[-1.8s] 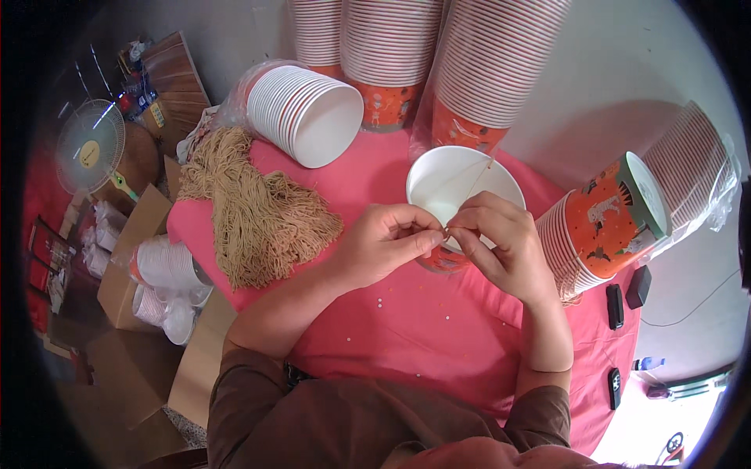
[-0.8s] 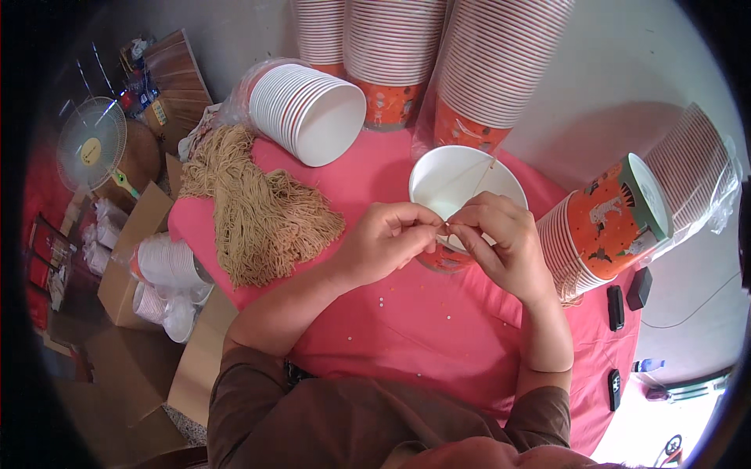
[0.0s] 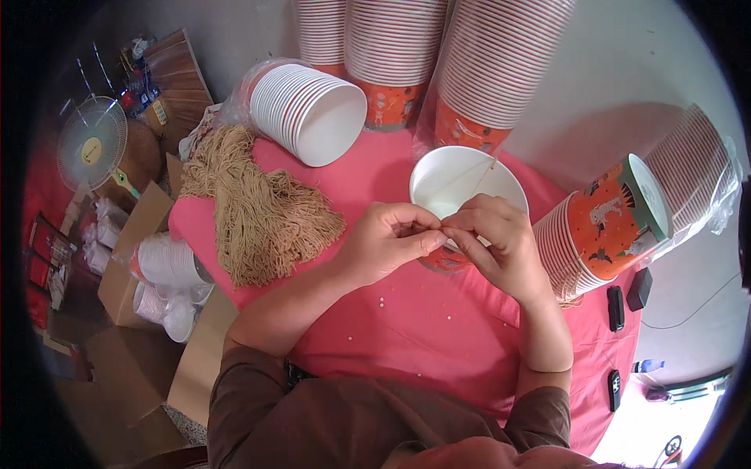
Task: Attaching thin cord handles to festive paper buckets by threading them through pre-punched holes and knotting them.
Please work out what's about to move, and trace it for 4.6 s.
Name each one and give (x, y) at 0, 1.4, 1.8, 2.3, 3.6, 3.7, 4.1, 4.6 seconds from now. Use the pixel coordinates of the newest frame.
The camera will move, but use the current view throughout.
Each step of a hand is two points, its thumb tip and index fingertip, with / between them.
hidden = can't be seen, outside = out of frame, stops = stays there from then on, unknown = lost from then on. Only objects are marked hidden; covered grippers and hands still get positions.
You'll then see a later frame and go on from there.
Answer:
thin tan cord: (474, 188) (474, 190) (478, 192) (480, 193) (481, 201) (483, 201) (484, 202) (493, 209)
left hand: (439, 237)/(447, 233) (429, 231)/(430, 227) (427, 229)/(430, 230) (433, 227)/(438, 229) (436, 238)/(438, 226) (440, 243)/(442, 232) (432, 240)/(430, 233) (426, 248)/(425, 240)
right hand: (451, 234)/(452, 226) (443, 242)/(456, 234) (447, 241)/(451, 232) (452, 240)/(457, 231) (455, 252)/(465, 234) (451, 256)/(462, 237) (465, 246)/(465, 229) (525, 199)/(534, 193)

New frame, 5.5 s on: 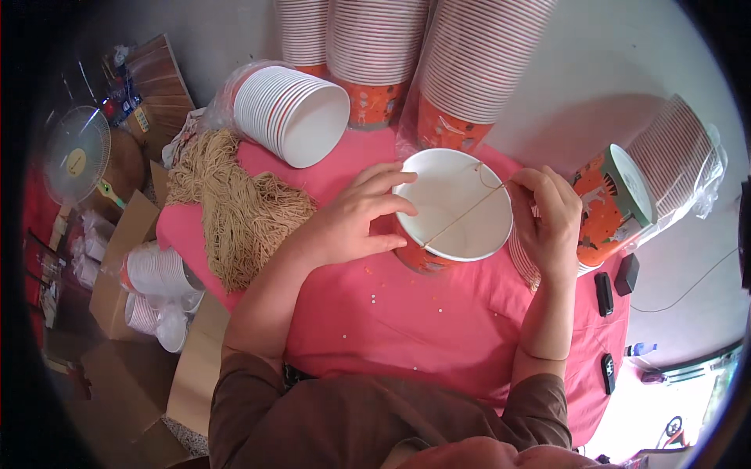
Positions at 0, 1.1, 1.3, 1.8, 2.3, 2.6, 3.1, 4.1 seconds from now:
orange paper bucket: (451, 211) (451, 237) (467, 242) (657, 163) (613, 191) (610, 196) (605, 200) (602, 206)
thin tan cord: (481, 199) (472, 186) (460, 148) (599, 177) (576, 230) (573, 236) (570, 246) hidden
left hand: (399, 240)/(412, 212) (392, 181)/(401, 184) (397, 186)/(408, 185) (401, 195)/(406, 195) (404, 203)/(408, 202) (406, 207)/(410, 207) (412, 214)/(414, 213) (291, 141)/(281, 134)
right hand: (513, 185)/(521, 182) (491, 310)/(504, 244) (527, 291)/(541, 235) (730, 175)/(711, 161) (671, 181)/(652, 214) (667, 193)/(648, 220) (659, 200)/(646, 213) (429, 228)/(442, 211)

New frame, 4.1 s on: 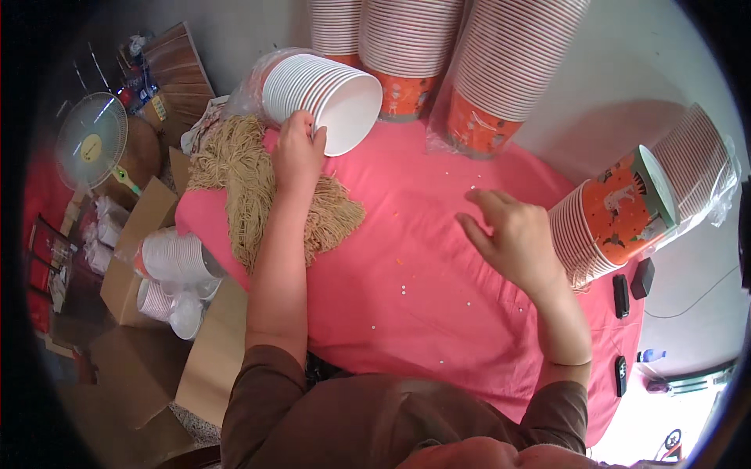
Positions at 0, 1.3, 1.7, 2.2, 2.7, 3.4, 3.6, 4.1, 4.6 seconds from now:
orange paper bucket: (347, 114) (349, 124) (385, 131) (428, 174) (456, 184) (476, 196) stops
left hand: (322, 128)/(311, 121) (314, 139)/(307, 125) (359, 148)/(351, 120) (374, 151)/(380, 122) (396, 151)/(401, 144) (375, 151)/(377, 149) (341, 177)/(338, 173) (318, 195)/(318, 192) (327, 193)/(326, 186)
right hand: (464, 219)/(477, 204) (434, 252)/(440, 234) (442, 243)/(445, 221) (495, 220)/(493, 205) (484, 233)/(477, 221) (476, 240)/(480, 232) (466, 239)/(473, 234) stops

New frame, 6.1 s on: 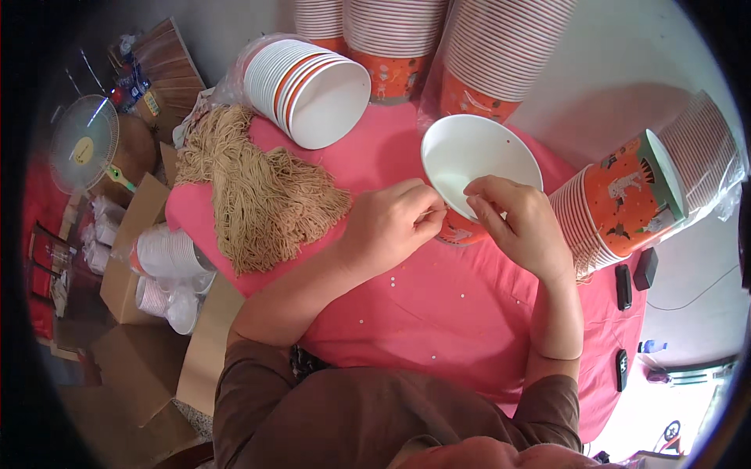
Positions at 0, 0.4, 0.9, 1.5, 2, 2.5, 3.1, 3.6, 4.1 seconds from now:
thin tan cord: (350, 196) (352, 194) (445, 209) (440, 206) (532, 197) (507, 236) (462, 223) (444, 200) (452, 214)
left hand: (435, 213)/(433, 207) (437, 213)/(434, 210) (440, 213)/(430, 212) (425, 209)/(421, 201) (430, 214)/(431, 204) (412, 217)/(438, 221) (411, 188)/(421, 183) (421, 180)/(423, 178) (438, 217)/(441, 211)
right hand: (477, 200)/(476, 193) (468, 202)/(461, 196) (457, 206)/(451, 207) (498, 190)/(499, 186) (685, 191)/(678, 183) (579, 293)/(571, 270) (478, 237)/(479, 230) (462, 210)/(463, 208) (466, 201)/(465, 199)

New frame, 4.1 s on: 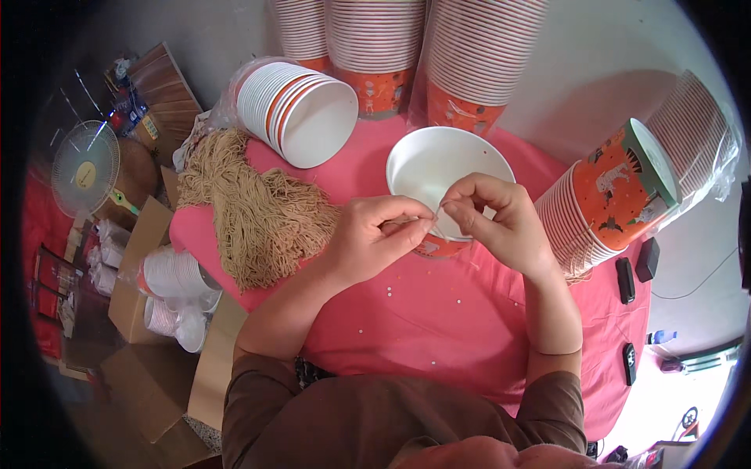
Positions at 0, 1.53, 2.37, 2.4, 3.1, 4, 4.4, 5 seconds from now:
thin tan cord: (437, 223) (435, 255) (426, 259) (426, 259) (436, 258) (438, 265) (432, 262) (429, 260)
left hand: (424, 226)/(427, 221) (418, 218)/(424, 215) (425, 227)/(424, 224) (424, 227)/(424, 223) (423, 227)/(424, 217) (415, 218)/(418, 213) (415, 213)/(418, 211) (421, 217)/(421, 213)
right hand: (448, 210)/(448, 207) (442, 218)/(447, 210) (437, 221)/(442, 223) (437, 220)/(442, 223) (435, 219)/(443, 231) (428, 227)/(436, 217) (431, 225)/(436, 213) (435, 219)/(434, 202)

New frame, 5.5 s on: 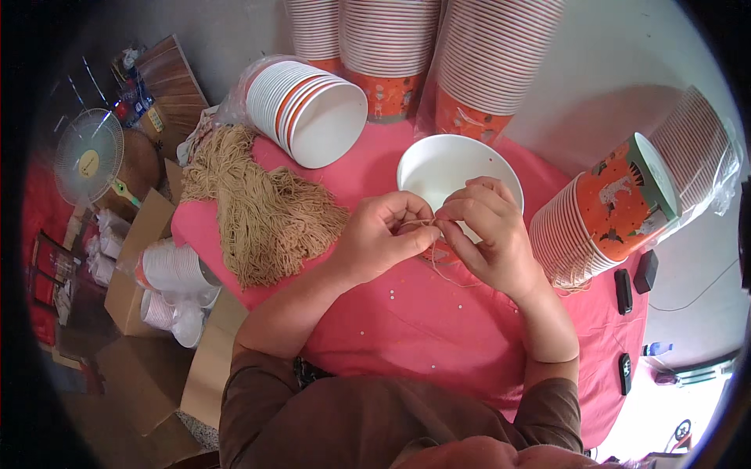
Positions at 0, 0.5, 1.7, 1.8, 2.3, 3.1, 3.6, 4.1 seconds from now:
thin tan cord: (435, 265) (434, 265) (441, 265) (440, 266) (448, 271) (450, 272) (453, 273) (457, 271)
left hand: (428, 230)/(429, 226) (428, 234)/(429, 228) (435, 241)/(439, 234) (431, 240)/(431, 231) (422, 219)/(422, 220) (417, 211)/(423, 218) (423, 220)/(432, 220) (422, 212)/(426, 210)
right hand: (443, 227)/(446, 216) (448, 227)/(451, 222) (453, 239)/(460, 242) (446, 234)/(456, 233) (432, 235)/(438, 220) (434, 236)/(438, 224) (443, 227)/(445, 216) (455, 218)/(458, 211)

